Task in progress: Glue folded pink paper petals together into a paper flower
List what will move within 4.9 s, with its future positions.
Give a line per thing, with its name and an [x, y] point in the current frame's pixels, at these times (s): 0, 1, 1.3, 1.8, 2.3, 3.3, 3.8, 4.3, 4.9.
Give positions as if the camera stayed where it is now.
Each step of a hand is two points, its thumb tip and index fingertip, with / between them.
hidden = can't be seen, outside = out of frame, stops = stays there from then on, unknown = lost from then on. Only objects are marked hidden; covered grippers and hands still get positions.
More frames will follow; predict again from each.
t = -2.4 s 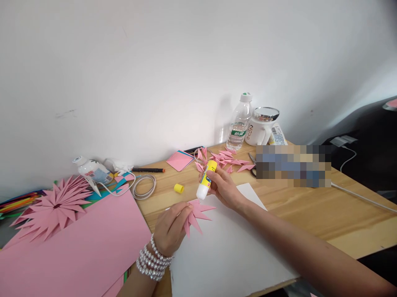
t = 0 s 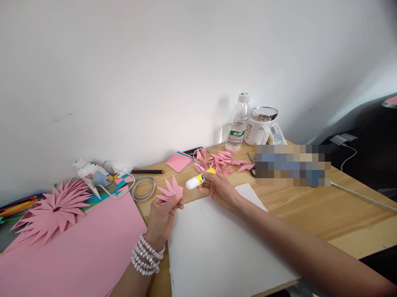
yellow and white glue stick: [200, 179] [190, 195] stops
small unfinished pink paper flower: [171, 193] [155, 191] [159, 190] [163, 193] [166, 194] [171, 196] [176, 196] [177, 196] [179, 197]
folded pink paper petal: hidden hidden hidden [201, 172] [201, 176] [194, 193] [194, 189] [193, 189] [191, 190]
left hand: [194, 193]/[192, 198] [180, 187]/[176, 196] [183, 188]/[178, 198] [187, 191]/[183, 203] [190, 192]/[187, 198] [197, 196]/[197, 195] [199, 197]/[198, 198] [200, 198]/[198, 199] [203, 199]/[200, 201]
right hand: [216, 170]/[216, 175] [211, 191]/[215, 186] [210, 184]/[212, 186] [220, 176]/[212, 176] [215, 175]/[216, 169] [207, 195]/[206, 189] [207, 189]/[206, 188] [204, 195]/[204, 191] [203, 198]/[202, 197]

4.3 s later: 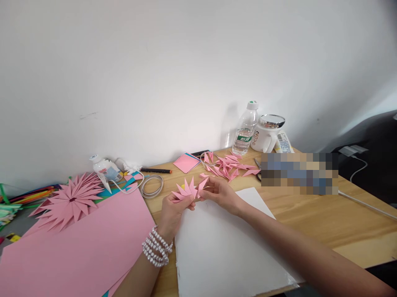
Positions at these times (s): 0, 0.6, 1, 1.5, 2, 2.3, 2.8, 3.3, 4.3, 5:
small unfinished pink paper flower: [187, 192] [189, 193] [190, 193] [191, 193] [191, 193] [192, 194] [192, 193] [191, 195] [197, 200] [195, 198]
folded pink paper petal: [202, 186] [200, 187] [200, 187] [200, 188] [200, 188] [200, 188] [200, 187] [201, 189] [208, 195] [202, 191]
left hand: [209, 195]/[206, 197] [211, 196]/[208, 199] [211, 198]/[209, 200] [211, 198]/[208, 200] [211, 198]/[209, 200] [212, 199]/[210, 201] [213, 199]/[211, 201] [215, 202]/[212, 201] [220, 208]/[217, 203] [217, 206]/[215, 203]
right hand: [212, 192]/[212, 189] [212, 195]/[210, 195] [211, 197]/[206, 199] [211, 197]/[212, 199] [210, 198]/[213, 199] [211, 195]/[210, 199] [210, 196]/[215, 198] [209, 199]/[215, 200] [209, 204]/[214, 203] [210, 203]/[217, 196]

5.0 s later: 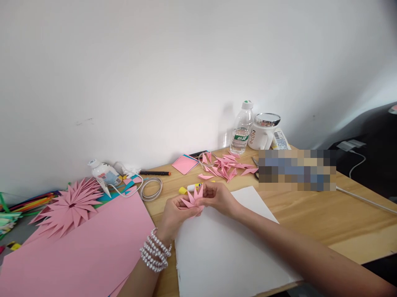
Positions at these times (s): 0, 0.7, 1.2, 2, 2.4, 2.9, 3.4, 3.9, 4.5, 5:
yellow and white glue stick: [197, 186] [197, 186] [197, 186] [202, 184] [200, 193] [201, 191] [201, 192] [200, 194] [203, 187] [200, 195]
small unfinished pink paper flower: [194, 200] [190, 206] [187, 203] [178, 198] [179, 199] [182, 200] [181, 201] [179, 199] [182, 200] [178, 197]
left hand: [216, 208]/[213, 205] [210, 201]/[207, 206] [206, 198]/[205, 198] [198, 192]/[194, 193] [200, 195]/[197, 197] [202, 197]/[198, 199] [203, 198]/[198, 201] [201, 195]/[198, 194] [203, 198]/[200, 199] [198, 193]/[195, 193]
right hand: [209, 204]/[215, 197] [208, 205]/[210, 192] [208, 197]/[211, 195] [215, 189]/[215, 182] [211, 197]/[212, 189] [212, 194]/[213, 188] [212, 196]/[212, 190] [211, 197]/[211, 192] [213, 191]/[214, 184] [213, 198]/[211, 193]

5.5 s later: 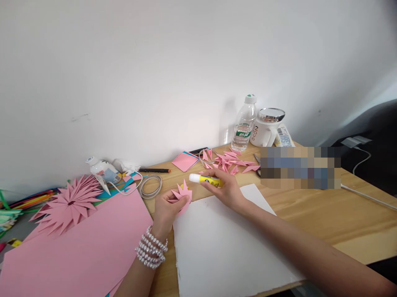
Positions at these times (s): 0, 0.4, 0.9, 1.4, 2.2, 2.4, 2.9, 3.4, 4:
yellow and white glue stick: [205, 180] [210, 171] [207, 180] [209, 181] stops
small unfinished pink paper flower: [183, 196] [195, 204] [199, 208] [201, 208] [200, 207] [200, 207] [200, 208] [201, 209] [204, 211]
left hand: [203, 195]/[200, 196] [205, 204]/[211, 202] [208, 209]/[215, 205] [209, 207]/[215, 204] [208, 207]/[215, 204] [207, 207]/[214, 203] [209, 212]/[216, 207] [208, 214]/[216, 209] [213, 215]/[220, 210]
right hand: [216, 182]/[216, 177] [227, 168]/[227, 169] [221, 175]/[218, 176] [220, 175]/[219, 175] [221, 175]/[220, 175] [221, 176]/[220, 176] [221, 173]/[221, 173] [226, 172]/[224, 166] [222, 172]/[223, 166]

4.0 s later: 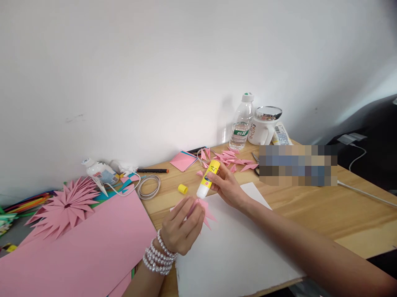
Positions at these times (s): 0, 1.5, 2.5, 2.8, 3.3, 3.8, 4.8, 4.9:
yellow and white glue stick: [208, 179] [202, 181] [204, 178] [205, 179] [206, 176] [201, 180] [193, 182] [193, 182]
small unfinished pink paper flower: [202, 212] [178, 196] [180, 195] [181, 196] [183, 196] [180, 196] stops
left hand: [211, 216]/[218, 210] [196, 193]/[193, 190] [202, 196]/[200, 195] [202, 197]/[201, 197] [203, 198]/[201, 201] [200, 194]/[197, 196] [197, 192]/[194, 192] [198, 193]/[193, 194]
right hand: [220, 172]/[220, 166] [219, 176]/[220, 173] [217, 175]/[222, 170] [217, 175]/[221, 171] [217, 175]/[223, 171] [216, 187]/[211, 189] [217, 175]/[218, 172] [217, 175]/[218, 173]

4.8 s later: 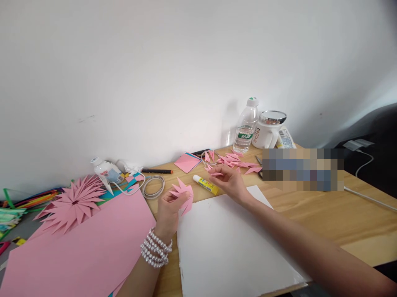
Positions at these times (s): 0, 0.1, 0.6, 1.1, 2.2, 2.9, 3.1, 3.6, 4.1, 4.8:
small unfinished pink paper flower: [184, 196] [183, 196] [188, 198] [188, 198] [189, 197] [192, 199] stops
folded pink paper petal: [214, 172] [214, 171] [205, 185] [204, 185] [201, 186] [200, 189] stops
left hand: [203, 192]/[199, 192] [203, 192]/[198, 193] [208, 196]/[205, 196] [206, 197]/[204, 196] [208, 196]/[206, 194] [210, 198]/[207, 198] [210, 197]/[208, 199] [210, 199]/[207, 201] stops
right hand: [222, 176]/[222, 172] [222, 176]/[222, 174] [220, 179]/[220, 181] [216, 190]/[216, 188] [215, 189]/[212, 192] [213, 194]/[210, 195] [212, 196]/[209, 196] [212, 197]/[212, 202] [212, 197]/[212, 195] [213, 202]/[211, 197]

